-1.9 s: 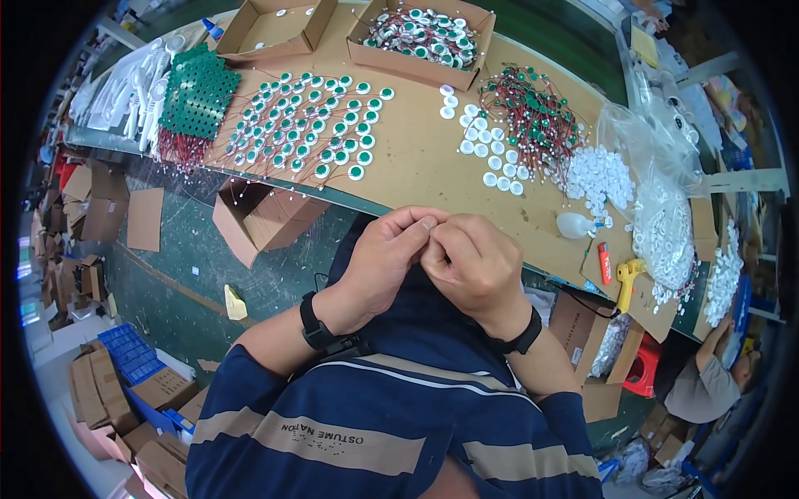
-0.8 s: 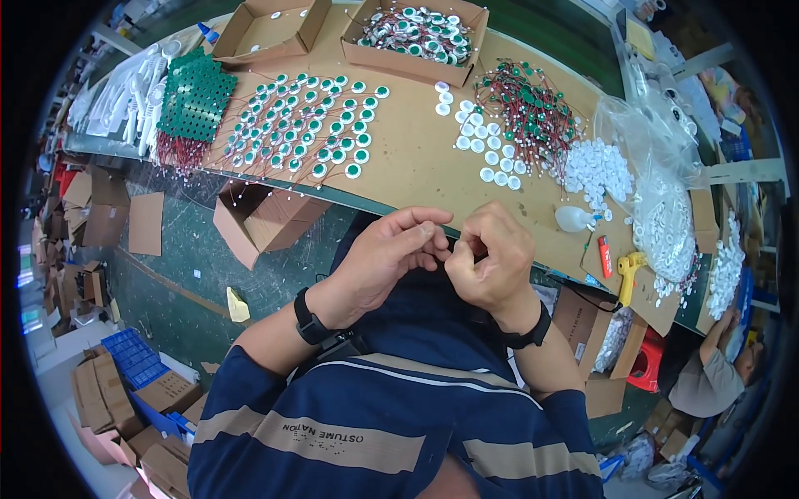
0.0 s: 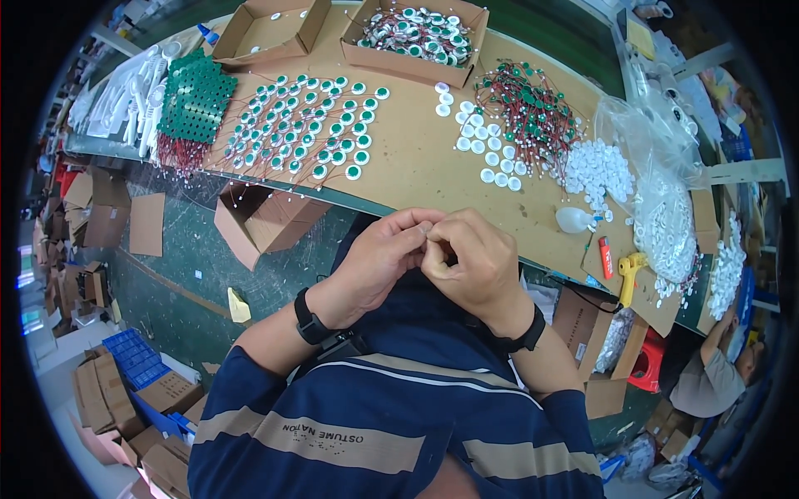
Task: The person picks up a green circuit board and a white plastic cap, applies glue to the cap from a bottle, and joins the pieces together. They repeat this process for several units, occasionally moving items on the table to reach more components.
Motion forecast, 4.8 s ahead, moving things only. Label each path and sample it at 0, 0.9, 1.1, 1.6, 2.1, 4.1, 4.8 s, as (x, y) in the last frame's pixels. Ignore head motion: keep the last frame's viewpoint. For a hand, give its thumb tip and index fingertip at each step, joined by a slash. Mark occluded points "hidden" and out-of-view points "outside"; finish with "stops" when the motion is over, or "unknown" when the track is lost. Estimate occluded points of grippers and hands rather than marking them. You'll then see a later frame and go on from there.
bunch of wired green-and-white caps: (250, 121) (250, 121) (250, 121) (250, 121) (250, 121) (260, 113) (230, 82)
left hand: (425, 222)/(445, 220) (429, 224)/(445, 216) (346, 178)/(360, 168) (216, 158)/(216, 114) (226, 164)/(227, 112) (263, 118)/(275, 90) (225, 74)/(227, 77)
right hand: (437, 234)/(437, 234) (457, 248)/(459, 247) (490, 255)/(491, 256) (519, 255)/(517, 254) (517, 250)/(515, 249) unknown

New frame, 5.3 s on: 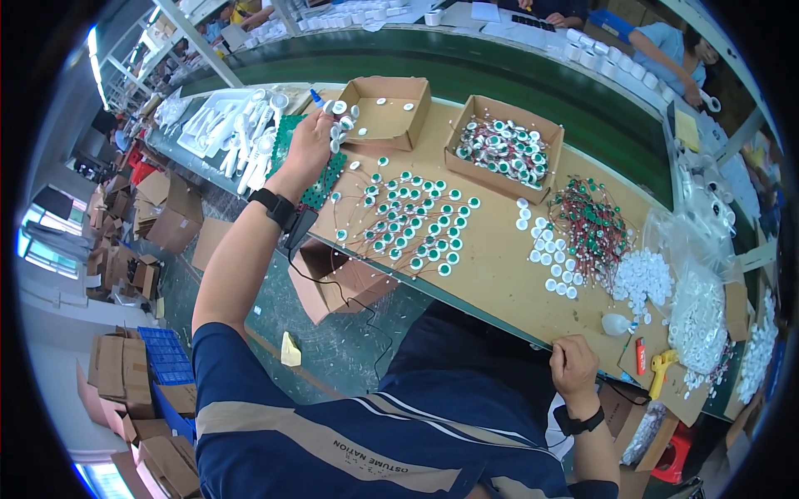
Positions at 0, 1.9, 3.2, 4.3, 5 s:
bunch of wired green-and-white caps: (371, 191) (371, 191) (374, 189) (348, 141) (480, 94)
left hand: (328, 114)/(341, 124) (335, 256)/(346, 188) (374, 201)/(381, 185) (344, 126)/(354, 131) (475, 86)/(482, 93)

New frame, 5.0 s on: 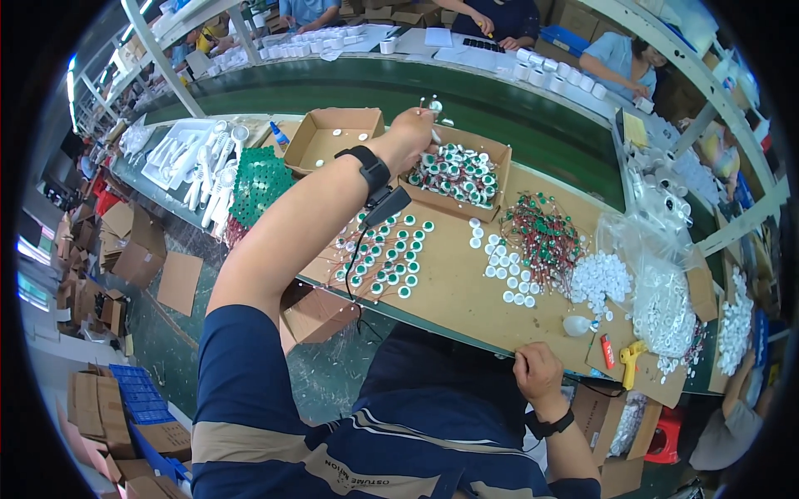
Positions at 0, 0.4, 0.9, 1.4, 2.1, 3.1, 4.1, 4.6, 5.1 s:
bunch of wired green-and-white caps: (362, 247) (362, 247) (362, 247) (362, 247) (345, 241) (346, 228) (344, 150) (424, 123) hidden
left hand: (429, 113)/(436, 119) (412, 145)/(407, 128) (331, 264)/(340, 195) (334, 289)/(349, 222) (344, 265)/(360, 217) (338, 236)/(337, 225) (332, 137)/(339, 144) (425, 114)/(425, 117) (352, 163)/(360, 145)

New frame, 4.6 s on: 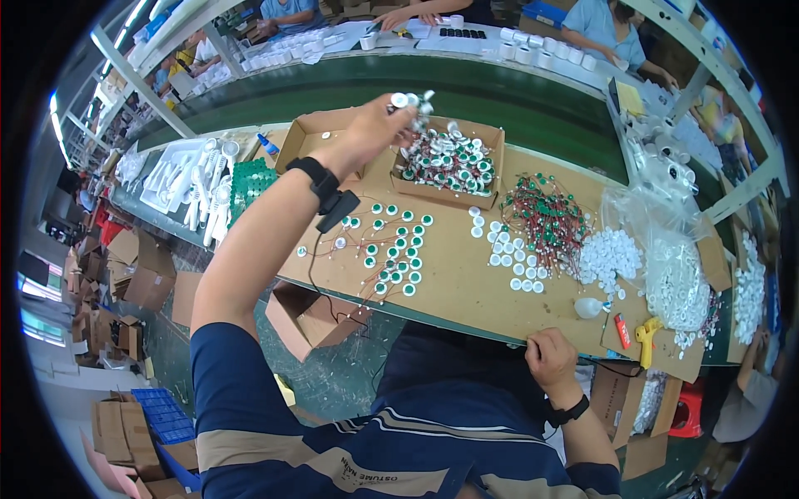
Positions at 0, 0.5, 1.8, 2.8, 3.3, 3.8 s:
small bunch of wired green-and-white caps: (378, 222) (378, 222) (378, 222) (365, 228) (337, 200) (376, 130)
left hand: (412, 105)/(413, 109) (345, 164)/(351, 144) (375, 258)/(372, 188) (355, 230)/(354, 221) (327, 200)/(328, 202) (362, 122)/(363, 128)

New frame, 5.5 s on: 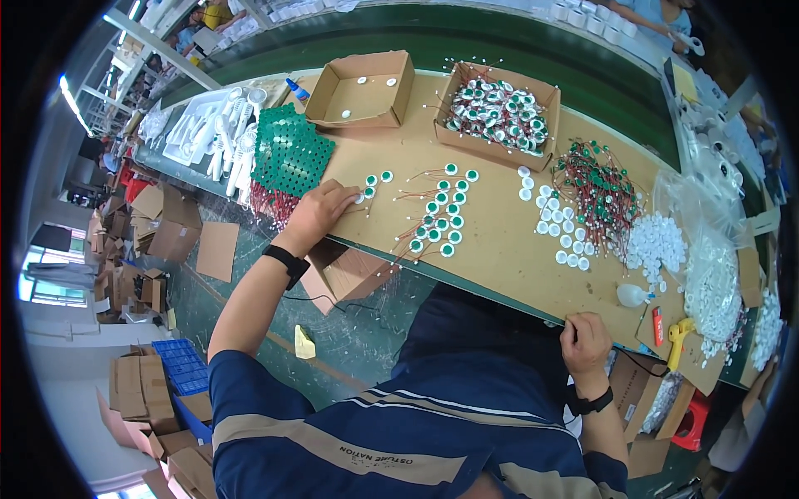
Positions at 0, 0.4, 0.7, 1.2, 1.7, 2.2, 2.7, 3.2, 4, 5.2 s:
small bunch of wired green-and-white caps: (367, 188) (353, 156) (379, 121) (466, 78) hidden hidden hidden hidden hidden hidden
white plastic cap: (360, 197) (360, 197) (360, 197) (360, 197) (360, 197) (360, 197) (358, 202) (357, 200) (434, 310) (574, 312)
left hand: (353, 200)/(354, 191) (339, 157)/(343, 159) (362, 114)/(375, 120) (458, 68)/(465, 78) (377, 104)/(385, 104) (356, 206)/(355, 189) (363, 211)/(360, 201) (363, 210)/(360, 202) (432, 322)/(439, 302) (361, 216)/(358, 193)
right hand: (570, 322)/(572, 319) (570, 322)/(572, 319) (570, 322)/(572, 318) (565, 321)/(568, 319) (564, 324)/(567, 320) (576, 326)/(577, 321) (584, 325)/(583, 321) (584, 326)/(584, 321) (472, 333)/(467, 313) (569, 327)/(574, 310)

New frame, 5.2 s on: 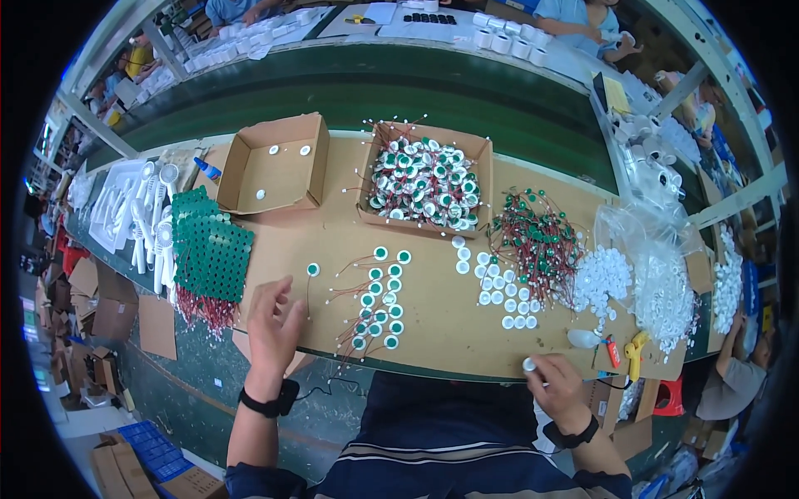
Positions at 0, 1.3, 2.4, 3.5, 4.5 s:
white plastic cap: (529, 364) (556, 354) stops
single wired green-and-white cap: (312, 268) (345, 208) hidden hidden hidden
left hand: (297, 307)/(291, 284) (345, 215)/(346, 202) (355, 364)/(357, 285) (350, 313)/(354, 303) (331, 329)/(330, 316)
right hand: (526, 375)/(529, 360) (555, 366)/(560, 351) (560, 362)/(564, 346) stops

